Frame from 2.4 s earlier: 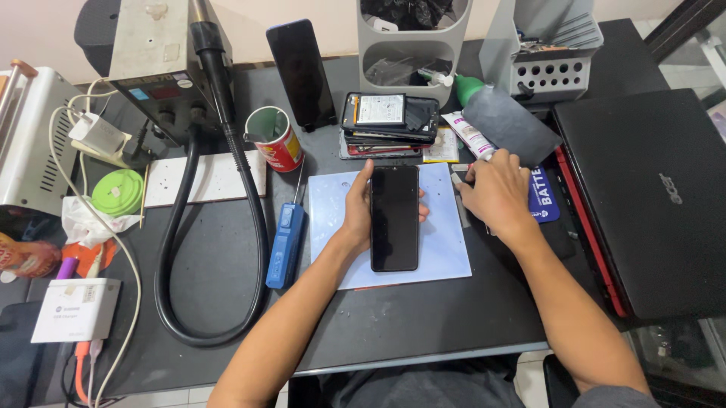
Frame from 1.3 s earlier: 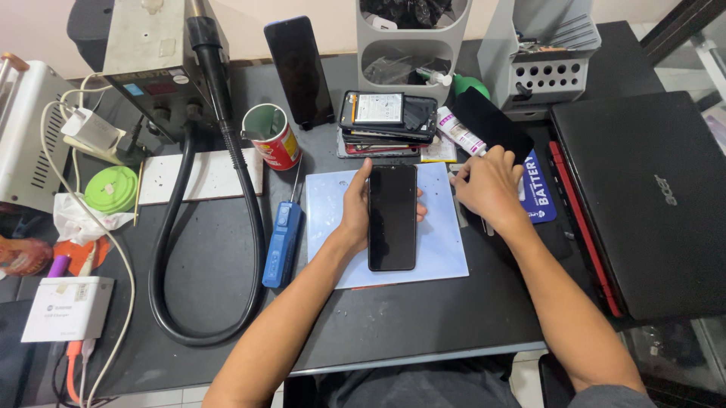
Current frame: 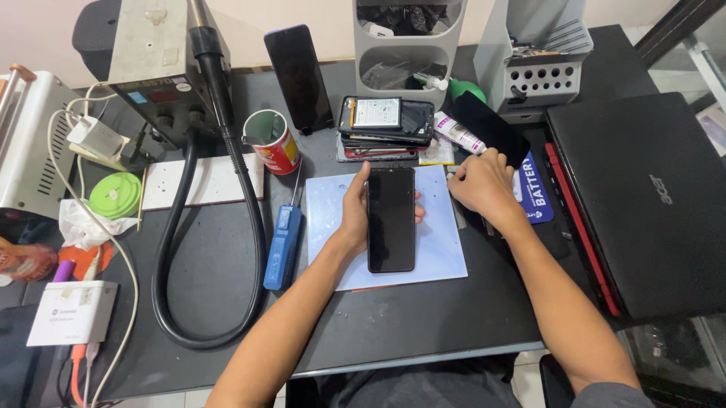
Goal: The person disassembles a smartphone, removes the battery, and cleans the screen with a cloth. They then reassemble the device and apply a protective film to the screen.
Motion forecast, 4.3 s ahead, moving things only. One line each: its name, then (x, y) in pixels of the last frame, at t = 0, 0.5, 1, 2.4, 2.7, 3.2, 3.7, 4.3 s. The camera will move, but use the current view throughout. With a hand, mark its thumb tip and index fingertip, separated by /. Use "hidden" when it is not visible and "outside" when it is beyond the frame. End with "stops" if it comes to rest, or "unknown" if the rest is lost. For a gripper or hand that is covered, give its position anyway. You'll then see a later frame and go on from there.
small thin metal blade: (450, 177) (450, 158) (442, 161) (431, 174) (431, 173) (431, 173) (431, 174) (435, 153)
left hand: (363, 160)/(413, 180) (365, 162)/(414, 178) (363, 164)/(413, 172) (368, 171)/(420, 178) (369, 172)/(420, 180) (370, 174)/(420, 178) (371, 173)/(422, 177) (357, 163)/(408, 166)
right hand: (454, 181)/(461, 177) (452, 161)/(457, 161) (445, 168)/(441, 161) (434, 182)/(433, 172) (434, 183)/(432, 171) (434, 182)/(433, 173) (433, 183)/(434, 174) (443, 173)/(443, 155)

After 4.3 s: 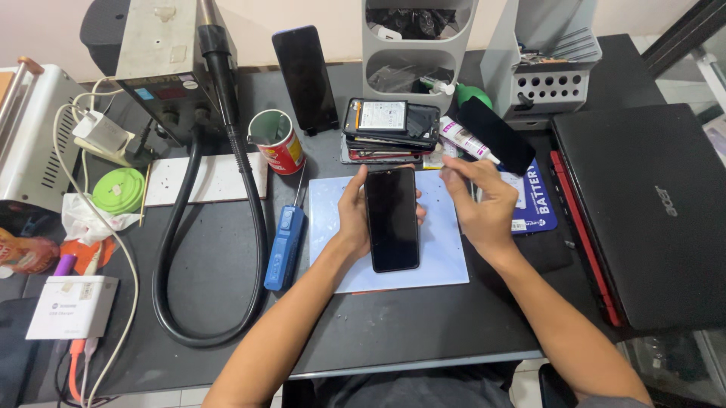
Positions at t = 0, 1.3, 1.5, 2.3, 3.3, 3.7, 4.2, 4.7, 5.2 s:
black smartphone: (392, 219) (399, 225) (400, 225) (399, 226) (395, 227) (399, 223) (401, 225) (408, 207) (405, 207)
small thin metal blade: (439, 158) (429, 174) (429, 175) (428, 176) (426, 179) (428, 172) (429, 173) (433, 173) (434, 182)
left hand: (361, 165)/(412, 169) (371, 172)/(424, 176) (372, 173)/(424, 177) (370, 174)/(423, 186) (370, 169)/(422, 177) (372, 169)/(414, 183) (389, 172)/(400, 171) (426, 213)/(400, 168) (426, 215)/(397, 188)
right hand: (447, 177)/(447, 159) (433, 186)/(433, 178) (433, 186)/(434, 177) (434, 189)/(431, 184) (435, 189)/(430, 187) (437, 181)/(430, 181) (433, 183)/(432, 181) (439, 181)/(436, 177) (443, 193)/(439, 182)

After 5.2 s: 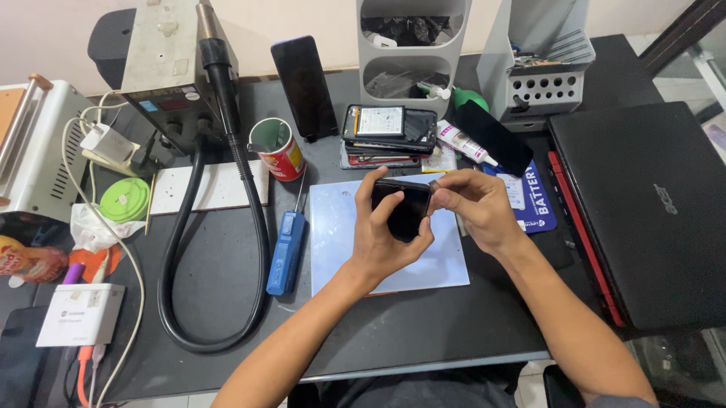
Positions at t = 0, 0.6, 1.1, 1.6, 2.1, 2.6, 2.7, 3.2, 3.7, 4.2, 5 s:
black smartphone: (405, 211) (405, 216) (408, 217) (409, 220) (407, 226) (403, 223) (406, 223) (398, 222) (400, 223) (382, 210) (399, 215)
black Super Z film sheet with gold lettering: (492, 138) (492, 138) (492, 138) (492, 138) (492, 138) (492, 138) (492, 138) (492, 138) (488, 130) (495, 112) (486, 258)
small thin metal blade: (433, 185) (432, 202) (433, 210) (431, 215) (424, 221) (462, 149) (460, 157) hidden hidden hidden hidden
left hand: (427, 218)/(396, 192) (426, 220)/(402, 200) (430, 224)/(404, 208) (430, 226)/(405, 211) (425, 226)/(399, 217) (416, 216)/(373, 195) (408, 207)/(365, 188) (393, 194)/(359, 181) (405, 205)/(364, 184) (403, 206)/(375, 185) (414, 214)/(394, 203)
right hand: (443, 196)/(439, 185) (438, 213)/(437, 205) (441, 222)/(440, 213) (439, 226)/(439, 216) (435, 231)/(433, 222) (465, 161)/(467, 152) (462, 167)/(463, 156) (467, 170)/(471, 164) (508, 158)/(510, 140) (461, 165)/(478, 146) (428, 217)/(436, 209)

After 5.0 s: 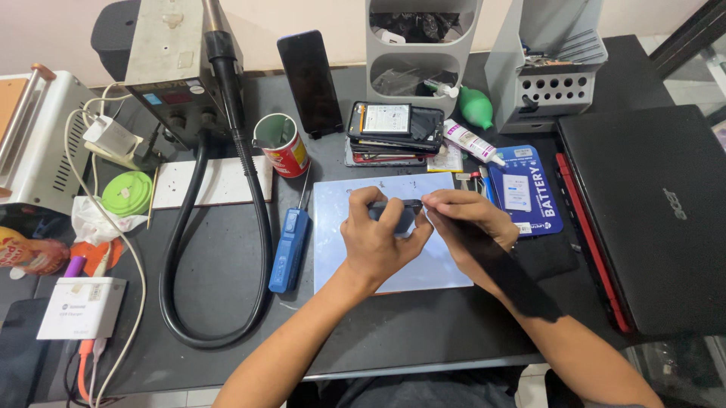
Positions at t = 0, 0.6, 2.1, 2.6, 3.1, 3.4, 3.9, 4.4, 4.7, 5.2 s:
black Super Z film sheet with gold lettering: (497, 263) (467, 286) (487, 272) (496, 260) (515, 242) (512, 247) (492, 236) (489, 238) (489, 240) (500, 277)
left hand: (418, 213)/(399, 202) (419, 214)/(402, 204) (423, 218)/(402, 208) (428, 218)/(407, 220) (425, 224)/(407, 217) (424, 224)/(408, 212) (425, 219)/(405, 206) (427, 218)/(408, 208) (425, 219)/(402, 206) (431, 221)/(410, 202)

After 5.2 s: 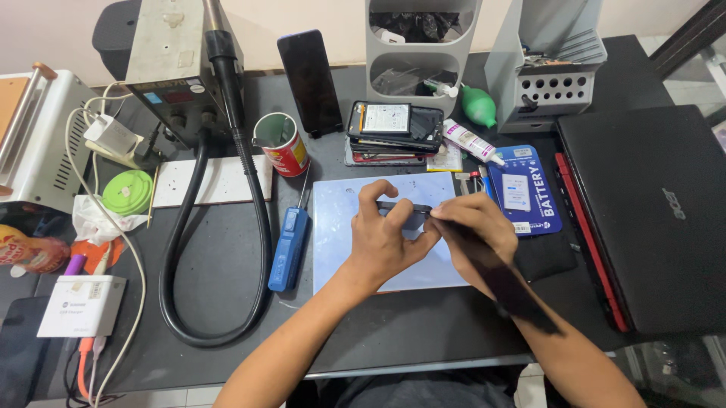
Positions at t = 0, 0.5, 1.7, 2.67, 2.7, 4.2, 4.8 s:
black smartphone: (412, 216) (415, 217) (415, 216) (405, 199) (405, 198) (403, 227) (404, 235)
black Super Z film sheet with gold lettering: (497, 275) (452, 305) (443, 278) (501, 196) (503, 193) (481, 160) (472, 163)
left hand: (430, 220)/(409, 202) (433, 218)/(414, 202) (409, 227)/(417, 204) (428, 208)/(390, 162) (428, 208)/(392, 160) (388, 173)/(434, 198) (400, 179)/(442, 217)
right hand: (435, 220)/(439, 210) (444, 247)/(456, 226) (431, 243)/(442, 216) (441, 208)/(442, 202) (441, 208)/(443, 202) (445, 189)/(444, 190) (447, 190)/(446, 190)

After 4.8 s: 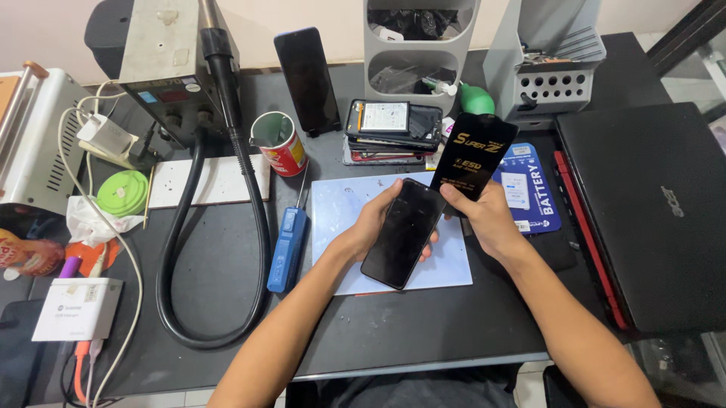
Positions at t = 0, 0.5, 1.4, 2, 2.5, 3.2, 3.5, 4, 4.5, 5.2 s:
black smartphone: (403, 233) (403, 237) (405, 245) (404, 248) (402, 254) (424, 209) (417, 176) (367, 191) (371, 195) (375, 196)
black Super Z film sheet with gold lettering: (471, 161) (476, 165) (470, 162) (465, 162) (458, 173) (504, 132) (506, 144) (457, 193) (454, 191) (458, 187)
left hand: (398, 177)/(440, 216) (403, 182)/(436, 220) (410, 189)/(434, 231) (413, 200)/(437, 236) (418, 210)/(435, 248) (386, 170)/(437, 186) (358, 159)/(413, 160) (312, 151)/(384, 165) (315, 156)/(384, 166) (319, 155)/(390, 161)
right hand: (445, 188)/(445, 188) (443, 191)/(442, 188) (437, 197)/(436, 198) (441, 197)/(439, 196) (438, 208)/(435, 203) (477, 171)/(471, 165) (475, 165)/(472, 158) (418, 216)/(422, 200) (419, 216)/(422, 207) (412, 217)/(419, 200)

